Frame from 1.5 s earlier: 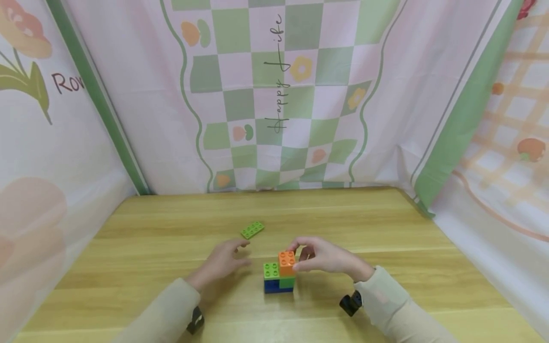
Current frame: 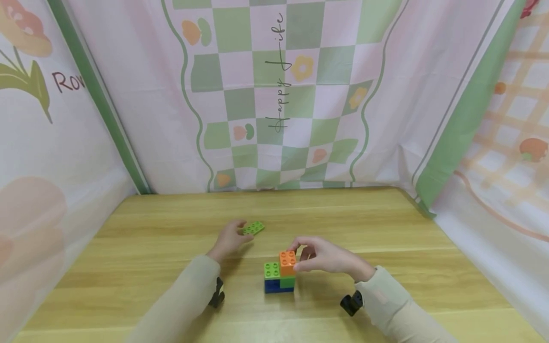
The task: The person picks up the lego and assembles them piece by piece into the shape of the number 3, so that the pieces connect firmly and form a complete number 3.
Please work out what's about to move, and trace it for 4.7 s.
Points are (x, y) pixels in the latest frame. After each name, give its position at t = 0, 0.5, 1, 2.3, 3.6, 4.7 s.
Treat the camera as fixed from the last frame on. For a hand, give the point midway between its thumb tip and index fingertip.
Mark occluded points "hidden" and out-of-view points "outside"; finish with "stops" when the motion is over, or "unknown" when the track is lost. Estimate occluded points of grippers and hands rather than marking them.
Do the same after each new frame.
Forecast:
flat lime green 2x4 lego plate: (253, 229) (253, 228) (254, 227) (259, 224) (269, 237) (278, 252)
left hand: (261, 229) (262, 232) (262, 229) (265, 226) (273, 239) (284, 254)

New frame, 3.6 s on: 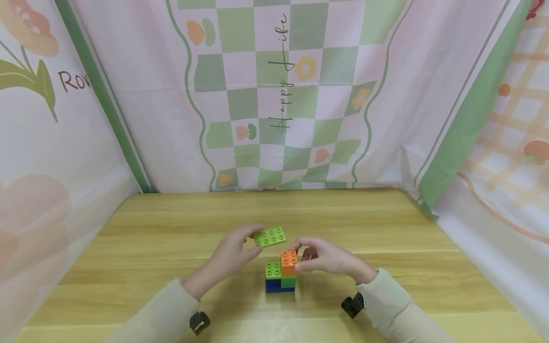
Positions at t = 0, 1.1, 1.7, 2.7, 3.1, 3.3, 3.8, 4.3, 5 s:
flat lime green 2x4 lego plate: (270, 237) (279, 252) (281, 254) stops
left hand: (275, 238) (285, 254) (289, 261) stops

